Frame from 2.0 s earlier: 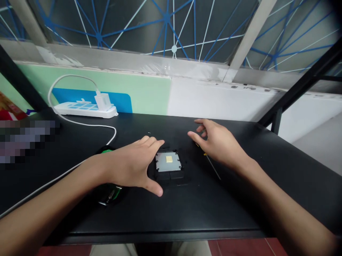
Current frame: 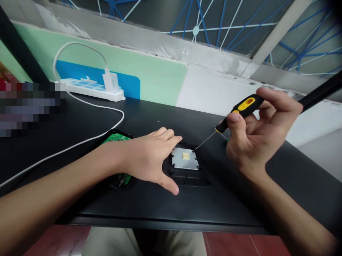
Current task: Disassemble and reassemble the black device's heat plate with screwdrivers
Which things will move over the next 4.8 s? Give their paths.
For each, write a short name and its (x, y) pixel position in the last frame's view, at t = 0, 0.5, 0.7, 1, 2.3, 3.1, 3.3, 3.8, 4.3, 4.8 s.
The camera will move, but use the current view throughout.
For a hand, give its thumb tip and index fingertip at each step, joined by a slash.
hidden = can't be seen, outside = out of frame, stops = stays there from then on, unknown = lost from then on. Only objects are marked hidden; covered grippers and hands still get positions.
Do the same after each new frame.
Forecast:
black and yellow screwdriver: (228, 122) (222, 123) (220, 122) (220, 124) (226, 126) stops
right hand: (227, 116)/(252, 94) (222, 117)/(247, 95) (225, 115)/(242, 95) (227, 114)/(243, 96) (253, 110)/(242, 95) (223, 120)/(239, 93) (223, 116)/(241, 94) (226, 115)/(243, 95) (229, 120)/(245, 93) (229, 117)/(245, 92)

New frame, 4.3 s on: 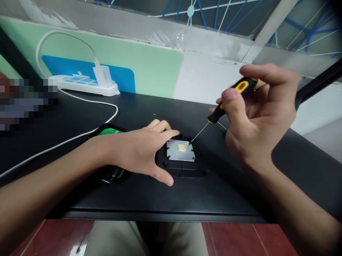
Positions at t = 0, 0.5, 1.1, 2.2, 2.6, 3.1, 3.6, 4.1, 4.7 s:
black and yellow screwdriver: (220, 110) (220, 110) (221, 110) (232, 108) (227, 108) (226, 108) (224, 108) (225, 111) (220, 108)
right hand: (223, 103)/(241, 71) (224, 100)/(240, 70) (247, 91)/(242, 62) (249, 96)/(261, 60) (245, 97)/(253, 63) (243, 98)/(250, 62) (242, 100)/(249, 62) (226, 103)/(244, 67) (236, 101)/(243, 65)

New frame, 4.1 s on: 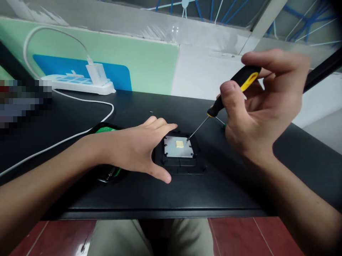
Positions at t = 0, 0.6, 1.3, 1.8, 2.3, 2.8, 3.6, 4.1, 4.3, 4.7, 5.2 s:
black and yellow screwdriver: (221, 103) (216, 101) (218, 102) (216, 96) (207, 99) (222, 106) (221, 112) (220, 112) (219, 113) (219, 115) (222, 114)
left hand: (170, 180)/(177, 126) (169, 181)/(176, 126) (169, 180)/(176, 126) (170, 181)/(176, 122) (181, 155)/(175, 129) (178, 152)/(174, 134) (170, 182)/(180, 133) (170, 181)/(179, 131) stops
right hand: (222, 95)/(240, 56) (233, 92)/(239, 53) (224, 91)/(237, 50) (229, 89)/(248, 52) (215, 90)/(229, 69) (234, 85)/(244, 59) (233, 88)/(239, 60) (230, 93)/(243, 59) (228, 96)/(237, 57) (235, 94)/(241, 63) (257, 85)/(250, 61)

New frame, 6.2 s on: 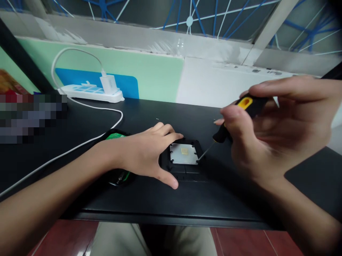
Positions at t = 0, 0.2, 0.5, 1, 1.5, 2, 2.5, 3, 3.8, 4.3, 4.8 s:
black and yellow screwdriver: (226, 129) (225, 129) (229, 132) (229, 130) (228, 128) (227, 127) (226, 126) (227, 126) (229, 125) (226, 122) (225, 122)
right hand: (221, 113)/(248, 84) (273, 108)/(254, 80) (220, 115)/(245, 87) unknown

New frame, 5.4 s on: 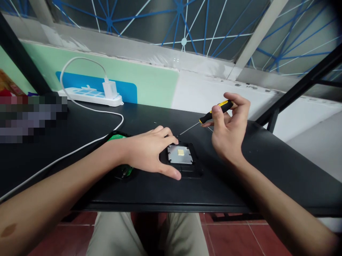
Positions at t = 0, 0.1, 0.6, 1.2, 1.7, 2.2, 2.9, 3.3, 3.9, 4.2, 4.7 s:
black and yellow screwdriver: (207, 117) (207, 118) (207, 117) (205, 123) (197, 128) (196, 129) (195, 129) (194, 128) (188, 126) (188, 128) (186, 128)
left hand: (180, 179)/(178, 145) (182, 175)/(178, 143) (181, 162)/(177, 140) (179, 184)/(175, 144) (177, 184)/(173, 146) (178, 185)/(174, 147) (179, 184)/(173, 147) (180, 184)/(174, 148) (179, 184)/(173, 148) (179, 185)/(172, 149) (179, 185)/(174, 147)
right hand: (212, 109)/(225, 95) (211, 110)/(223, 95) (213, 109)/(224, 96) (212, 113)/(225, 94) (202, 125)/(215, 101) (199, 123)/(215, 103) (197, 124)/(213, 103) (203, 124)/(212, 99) (190, 124)/(201, 95) (193, 126)/(200, 101) (193, 126)/(197, 102)

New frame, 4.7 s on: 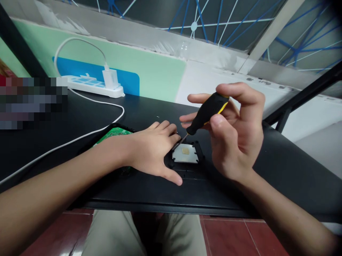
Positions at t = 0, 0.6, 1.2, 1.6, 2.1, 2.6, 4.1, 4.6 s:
black and yellow screwdriver: (198, 123) (199, 127) (206, 127) (205, 126) (207, 126) stops
left hand: (182, 184)/(178, 144) (181, 183)/(175, 146) (183, 185)/(173, 151) stops
right hand: (207, 120)/(214, 92) (211, 127)/(222, 99) (206, 117)/(232, 99) (223, 118)/(229, 92) (217, 116)/(229, 95) (222, 113)/(230, 91) (224, 112)/(230, 92) (217, 119)/(228, 91)

